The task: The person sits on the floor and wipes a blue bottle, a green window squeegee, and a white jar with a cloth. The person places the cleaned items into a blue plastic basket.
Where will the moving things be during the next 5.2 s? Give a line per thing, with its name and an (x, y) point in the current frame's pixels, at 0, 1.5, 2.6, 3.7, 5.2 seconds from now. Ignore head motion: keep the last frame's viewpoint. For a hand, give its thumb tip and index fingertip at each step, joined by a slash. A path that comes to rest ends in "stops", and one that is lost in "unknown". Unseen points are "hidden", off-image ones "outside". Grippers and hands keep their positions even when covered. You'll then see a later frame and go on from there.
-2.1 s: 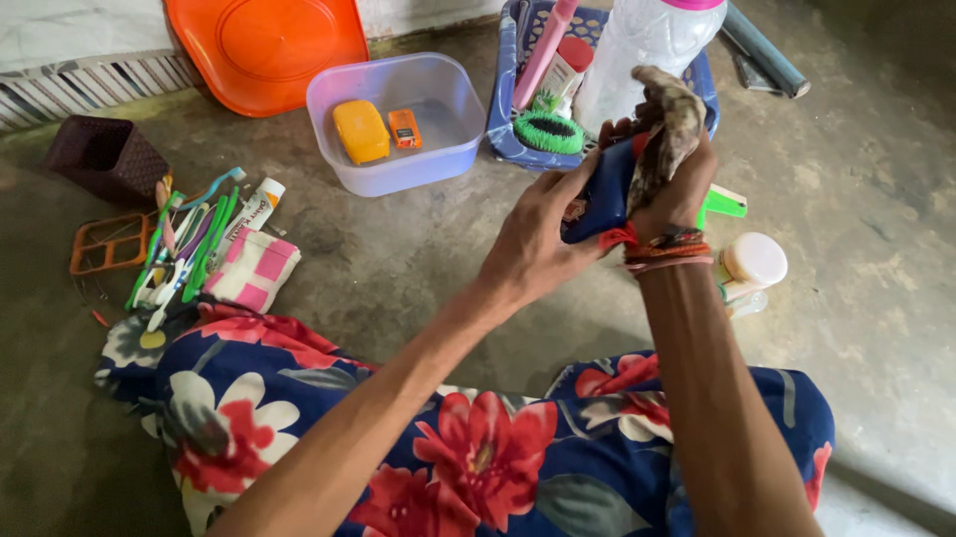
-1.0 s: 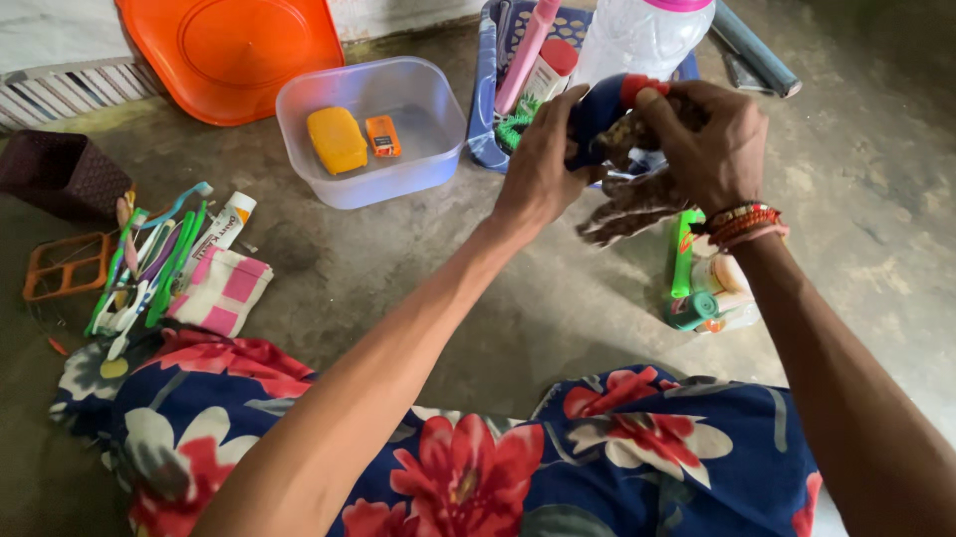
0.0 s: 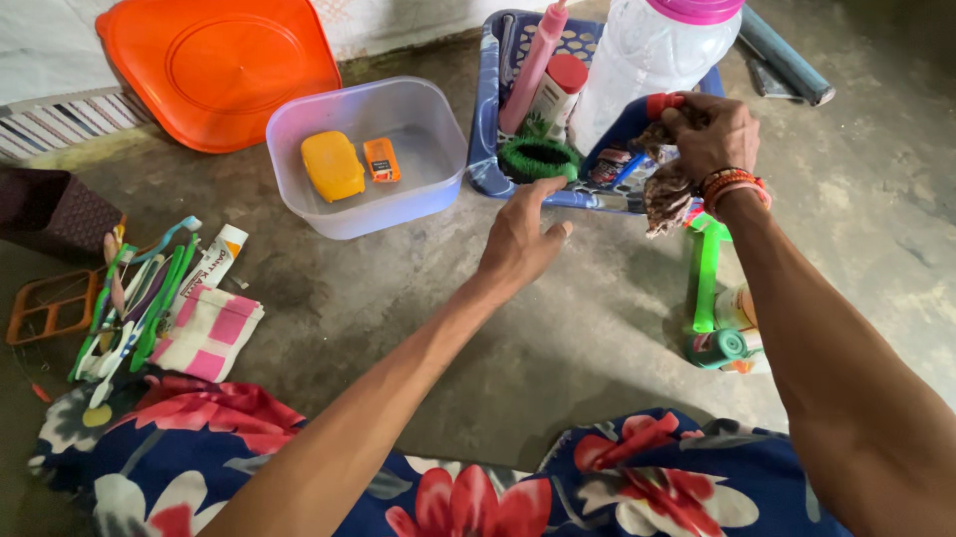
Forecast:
brown patterned cloth: (666, 172) (685, 308) (592, 317) (601, 259) (527, 296)
green window squeegee: (710, 254) (714, 232) (635, 212) (506, 292) (477, 315)
left hand: (567, 227)/(560, 179) (690, 267)/(692, 235) (570, 227)/(594, 257) (472, 311)/(474, 312) (468, 315)/(477, 306)
right hand: (666, 113)/(679, 96) (681, 251)/(703, 255) (617, 268)/(614, 250) (643, 224)/(643, 177) (524, 324)/(514, 280)

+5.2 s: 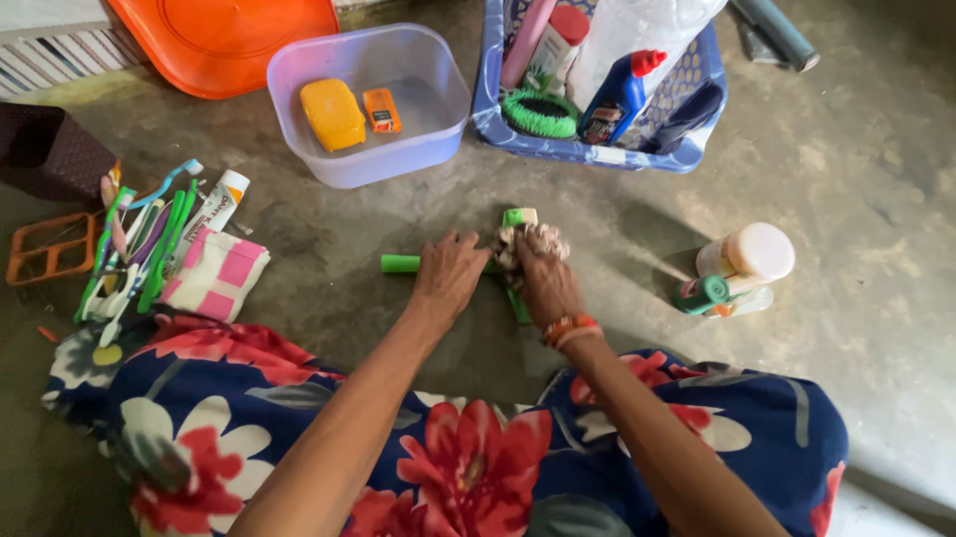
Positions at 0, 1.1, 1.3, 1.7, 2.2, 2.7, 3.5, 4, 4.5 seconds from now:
brown patterned cloth: (530, 248) (524, 227) (529, 261) (516, 229) (525, 282) (523, 239) (515, 275) (606, 166) (514, 224)
green window squeegee: (482, 264) (479, 265) (478, 268) (478, 267) (479, 268) (477, 270) (481, 265) (506, 244) (474, 261)
left hand: (472, 265)/(481, 257) (470, 262)/(470, 261) (465, 265)/(470, 261) (467, 265)/(470, 265) (468, 267)/(473, 265) (464, 272)/(471, 267) (467, 265)/(477, 256) (483, 258)/(498, 233) (462, 266)/(476, 249)
right hand: (526, 274)/(519, 231) (517, 248)/(505, 226) (523, 286)/(515, 268) (526, 248)/(514, 227) (532, 314)/(527, 295) (533, 272)/(527, 249) (528, 318)/(521, 303) (616, 200)/(625, 170) (505, 260)/(498, 218)

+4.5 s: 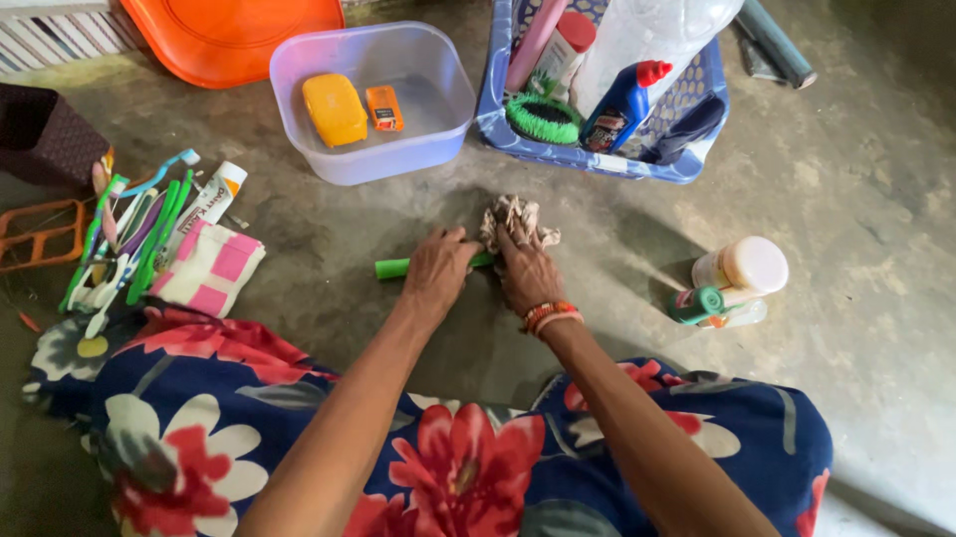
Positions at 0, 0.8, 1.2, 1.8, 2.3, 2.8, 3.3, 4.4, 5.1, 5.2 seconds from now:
brown patterned cloth: (517, 225) (516, 213) (513, 211) (504, 226) (513, 273) (500, 219) (511, 208) stops
left hand: (462, 265)/(477, 248) (462, 251)/(468, 253) (466, 251)/(472, 254) (466, 255)/(472, 257) (469, 247)/(473, 253) stops
right hand: (506, 261)/(501, 218) (521, 238)/(516, 202) (514, 242)/(510, 234) (511, 215)/(503, 199) (520, 260)/(528, 253) (512, 230)/(511, 226) (522, 214)/(513, 193) (501, 234)/(493, 223) (519, 216)/(507, 203) (509, 217)/(503, 198)

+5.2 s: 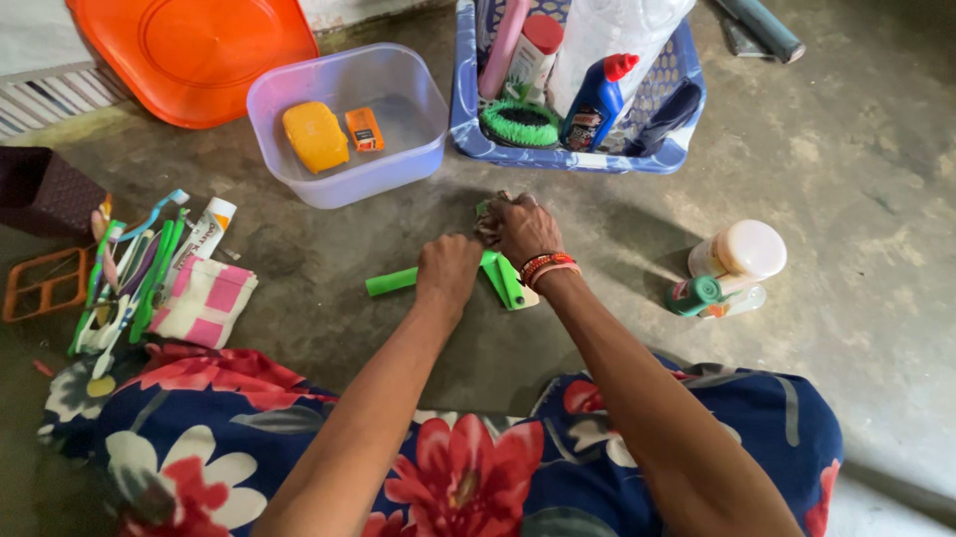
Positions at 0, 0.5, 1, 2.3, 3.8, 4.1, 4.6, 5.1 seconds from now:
brown patterned cloth: (494, 219) (514, 281) (498, 229) (524, 288) (506, 254) (501, 286) (501, 218) (503, 240)
right hand: (497, 223)/(490, 205) (523, 294)/(525, 285) (492, 250)/(484, 239) (532, 305)/(531, 294) (498, 264)/(486, 246) (500, 298)/(498, 288) (489, 242)/(482, 232) (489, 263)/(490, 246)

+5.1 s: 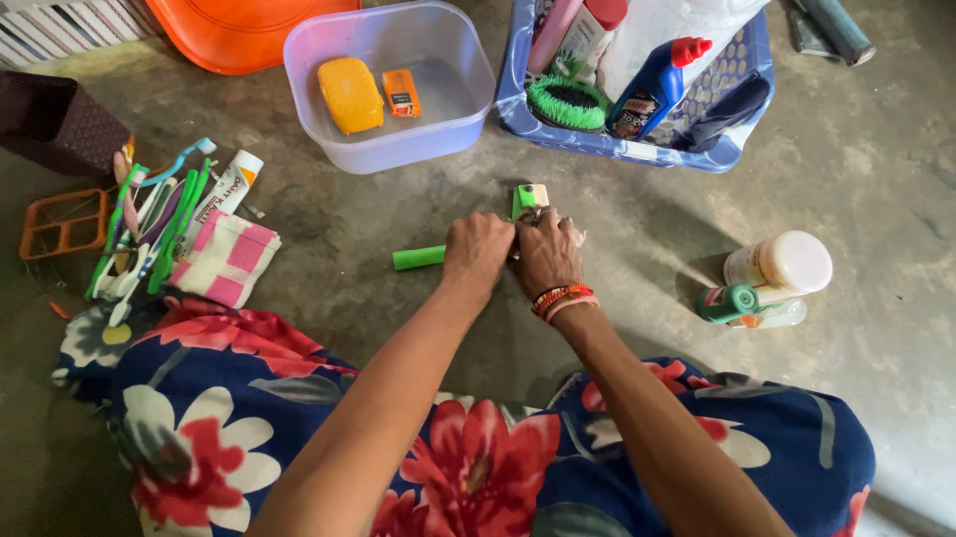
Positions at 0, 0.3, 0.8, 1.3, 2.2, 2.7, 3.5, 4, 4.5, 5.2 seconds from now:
brown patterned cloth: (538, 227) (539, 253) (537, 283) (536, 192) (540, 293) (536, 199) (578, 254) (599, 209) (548, 255) (533, 181)
green window squeegee: (494, 248) (494, 248) (497, 247) (495, 247) (494, 248) (492, 247) (494, 248) (518, 238) (494, 242) (493, 238)
left hand: (489, 239)/(492, 242) (484, 242)/(489, 243) (487, 239)/(490, 241) (488, 239)/(493, 242) (485, 243)/(490, 244) (487, 242)/(490, 245) (481, 252)/(484, 250) (497, 242)/(518, 226) (484, 235)/(492, 232) (484, 234)/(487, 236)
right hand: (521, 249)/(524, 232) (535, 272)/(527, 244) (540, 298)/(529, 280) (536, 211)/(521, 184) (551, 289)/(543, 281) (528, 225)/(518, 204) (589, 272)/(580, 246) (611, 228)/(603, 200) (557, 276)/(538, 255) (535, 191)/(532, 187)

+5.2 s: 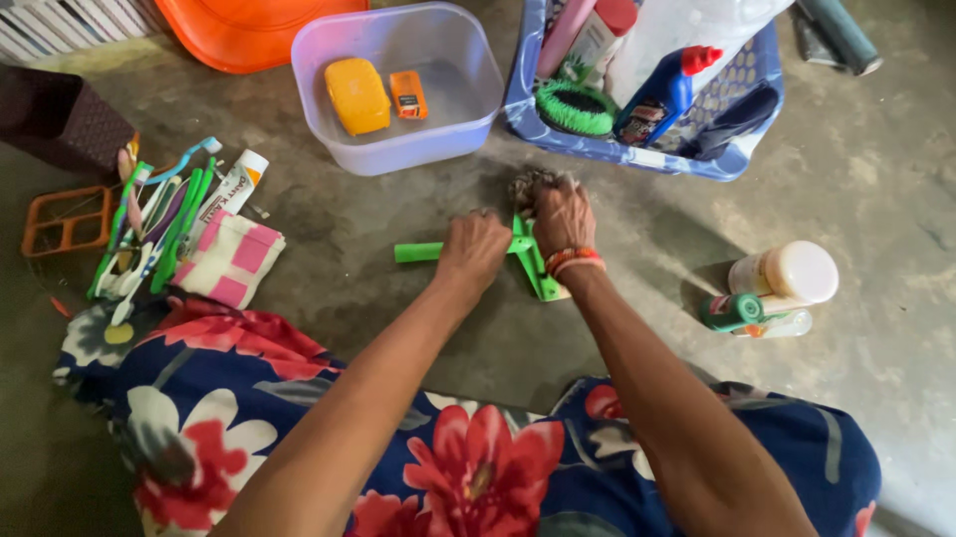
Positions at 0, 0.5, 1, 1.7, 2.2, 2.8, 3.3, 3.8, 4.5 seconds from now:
brown patterned cloth: (538, 189) (536, 227) (530, 219) (525, 214) (526, 203) (537, 261) (543, 241) (535, 205) (538, 268)
right hand: (539, 200)/(536, 196) (532, 255)/(525, 246) (542, 229)/(539, 214) (530, 226)/(523, 224) (528, 227)/(508, 206) (534, 282)/(522, 257) (547, 257)/(541, 243) (541, 229)/(527, 212) (538, 281)/(520, 258)

